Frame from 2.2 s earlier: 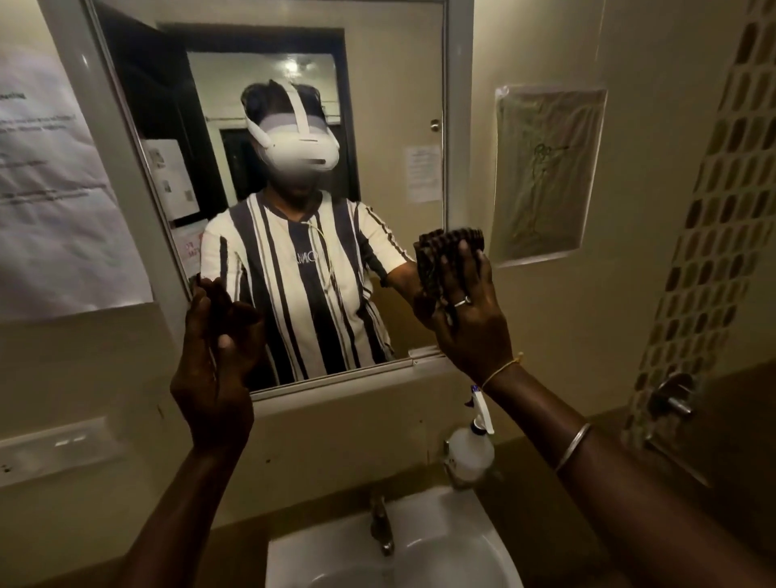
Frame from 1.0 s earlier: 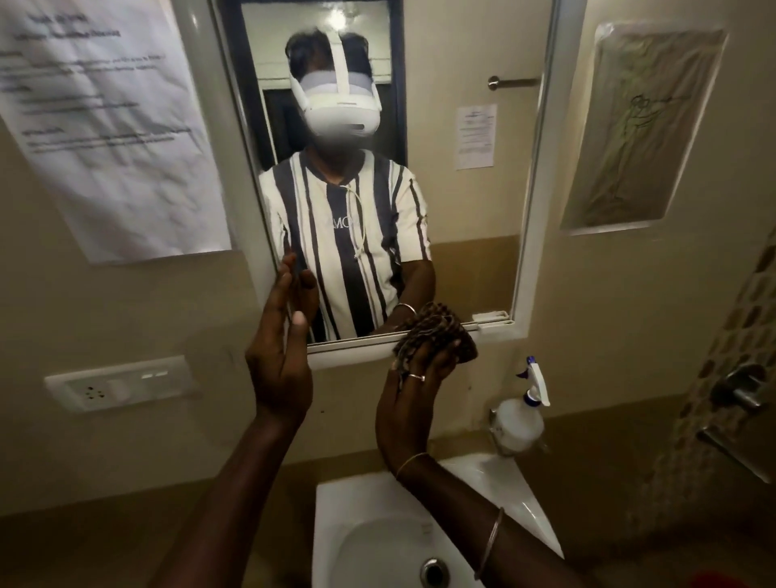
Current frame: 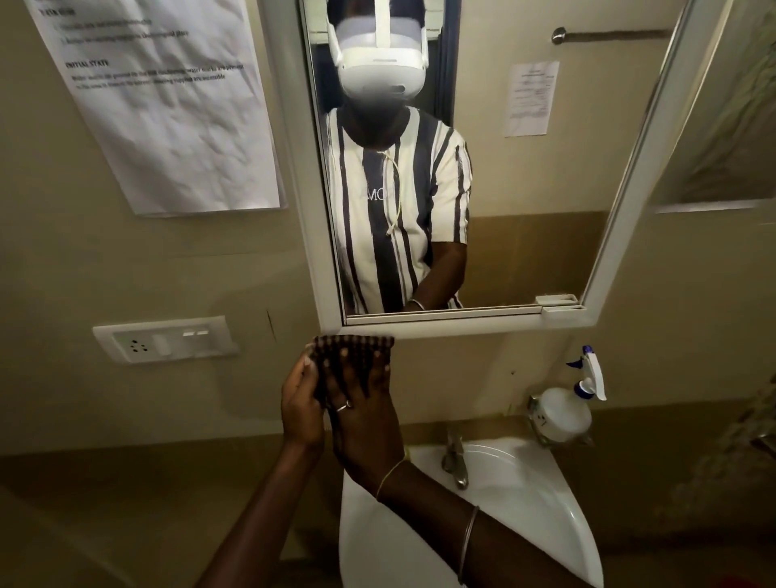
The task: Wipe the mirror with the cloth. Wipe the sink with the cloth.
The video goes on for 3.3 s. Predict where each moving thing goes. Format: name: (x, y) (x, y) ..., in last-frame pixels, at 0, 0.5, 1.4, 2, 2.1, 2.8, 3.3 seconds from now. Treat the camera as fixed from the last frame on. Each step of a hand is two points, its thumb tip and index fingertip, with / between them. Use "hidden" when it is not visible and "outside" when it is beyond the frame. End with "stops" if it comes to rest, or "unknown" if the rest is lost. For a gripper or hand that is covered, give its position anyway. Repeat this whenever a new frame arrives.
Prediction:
dark checkered cloth: (354, 359) (364, 411) (444, 432) (461, 501) (466, 497) (461, 491) (474, 472)
left hand: (314, 359)/(331, 341) (352, 425)/(357, 413) (439, 444)/(448, 443) (441, 506)/(444, 504) (439, 511)/(444, 507) (430, 516)/(435, 511) (432, 523)/(438, 514)
right hand: (338, 397)/(329, 353) (348, 468)/(350, 421) (443, 440)/(434, 424) (479, 526)/(460, 499) (488, 521)/(471, 491) (469, 521)/(460, 478) (474, 469)/(471, 456)

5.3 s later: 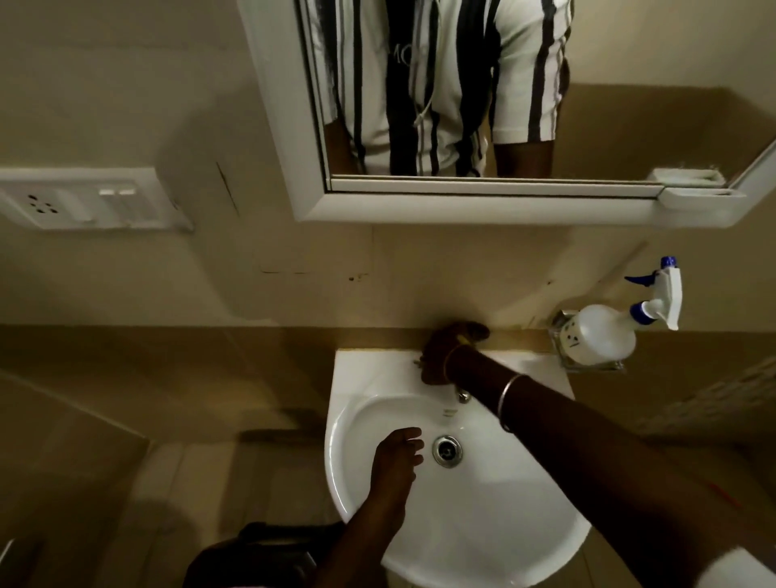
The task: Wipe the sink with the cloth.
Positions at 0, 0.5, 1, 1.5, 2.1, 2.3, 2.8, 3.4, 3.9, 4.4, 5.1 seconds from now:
dark checkered cloth: (458, 339) (453, 350) (449, 360) (417, 376) (364, 373) (382, 370) (359, 379) (400, 375) (337, 439) (341, 413) (345, 470)

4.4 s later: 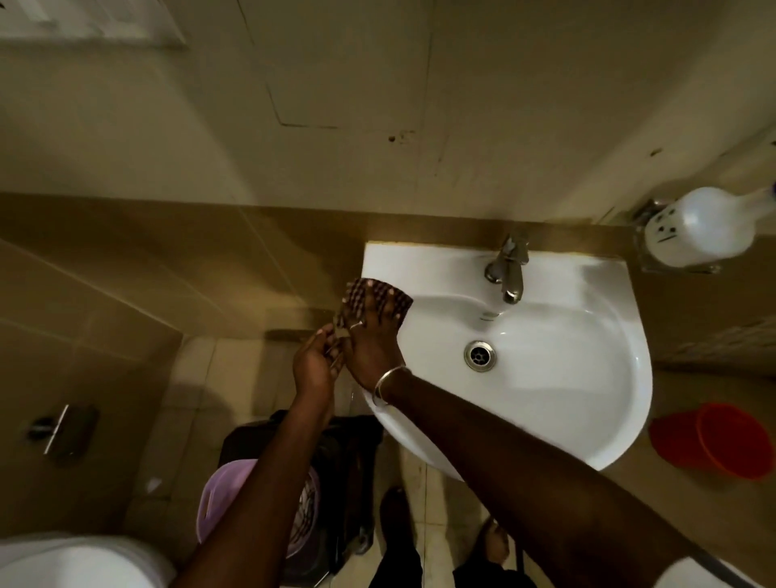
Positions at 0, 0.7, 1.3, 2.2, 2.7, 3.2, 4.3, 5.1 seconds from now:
dark checkered cloth: (371, 309) (375, 365) (419, 429) (530, 457) (623, 410) (627, 301) (586, 283) (602, 323)
left hand: (327, 334)/(336, 328) (347, 356)/(354, 348) (377, 361)/(374, 339) (476, 413)/(487, 393) (540, 426)/(549, 409) (533, 424)/(543, 404) (490, 389)/(496, 370) (431, 356)/(433, 337)
right hand: (346, 335)/(348, 301) (355, 397)/(358, 347) (417, 475)/(393, 430) (514, 493)/(509, 450) (606, 441)/(598, 410) (605, 335)/(614, 293) (560, 301)/(570, 270) (577, 355)/(586, 312)

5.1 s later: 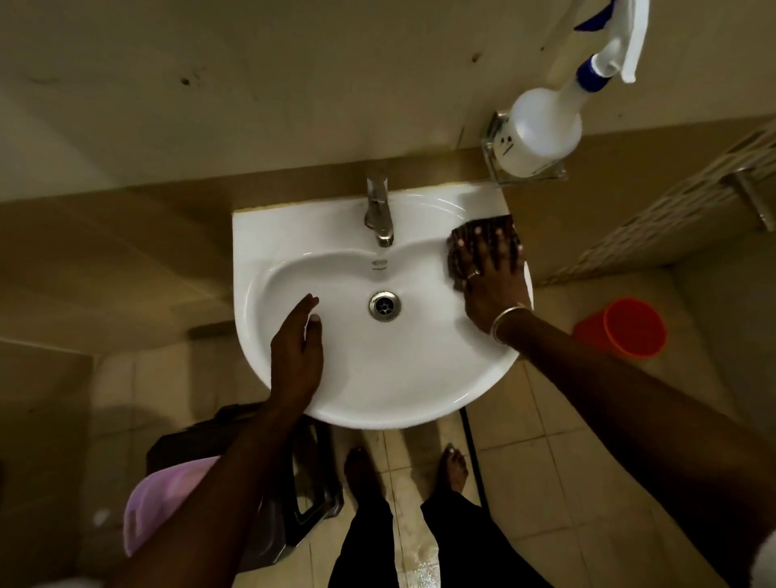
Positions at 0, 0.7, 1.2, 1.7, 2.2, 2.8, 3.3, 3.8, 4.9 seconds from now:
dark checkered cloth: (483, 247) (405, 268) (452, 277) (444, 349) (315, 363) (308, 278) (334, 276) (360, 274) (434, 285)
left hand: (313, 317)/(315, 297) (308, 318)/(313, 300) (311, 321)/(317, 304) (310, 324)/(320, 310) (264, 294)/(274, 284) (255, 251)/(267, 245) unknown
right hand: (467, 283)/(467, 239) (438, 283)/(415, 265) (451, 311)/(440, 277) (411, 375)/(426, 340) (261, 387)/(289, 347) (265, 277)/(293, 278) unknown

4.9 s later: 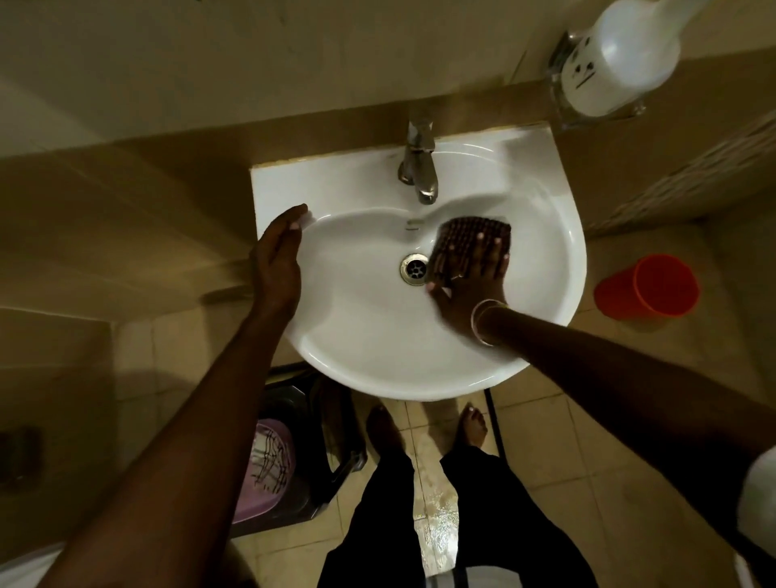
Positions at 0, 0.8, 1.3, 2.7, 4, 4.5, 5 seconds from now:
dark checkered cloth: (473, 246) (415, 344) (507, 230) (538, 236) (280, 294) (264, 185) (367, 188)
left hand: (299, 229)/(305, 215) (299, 234)/(307, 220) (298, 234)/(307, 219) (310, 245)/(317, 226) (241, 320)/(243, 299) (262, 308)/(262, 287) (303, 300)/(307, 276)
right hand: (435, 285)/(462, 247) (412, 379)/(394, 338) (523, 274)/(500, 250) (540, 279)/(529, 253) (277, 351)/(260, 299) (257, 218)/(247, 185) (384, 225)/(354, 190)

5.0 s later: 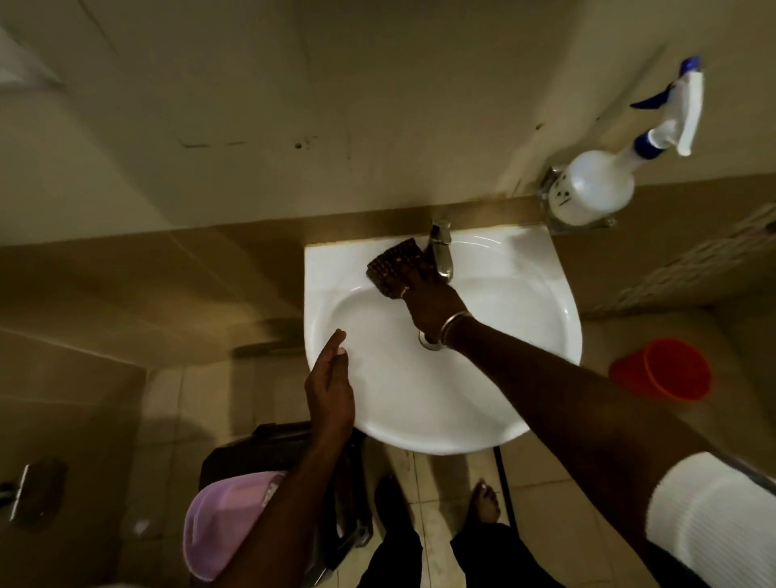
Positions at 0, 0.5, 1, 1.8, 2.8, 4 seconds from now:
dark checkered cloth: (398, 267) (478, 253) (536, 250) (437, 424) (367, 357) (461, 386)
left hand: (340, 353)/(345, 333) (377, 342)/(382, 324) (396, 343)/(402, 326) (362, 387)/(369, 369) (340, 355)/(350, 344) (436, 364)/(435, 350)
right hand: (410, 296)/(387, 267) (490, 280)/(464, 249) (545, 281)/(529, 252) (440, 450)/(417, 418) (369, 341)/(366, 337) (486, 359)/(476, 353)

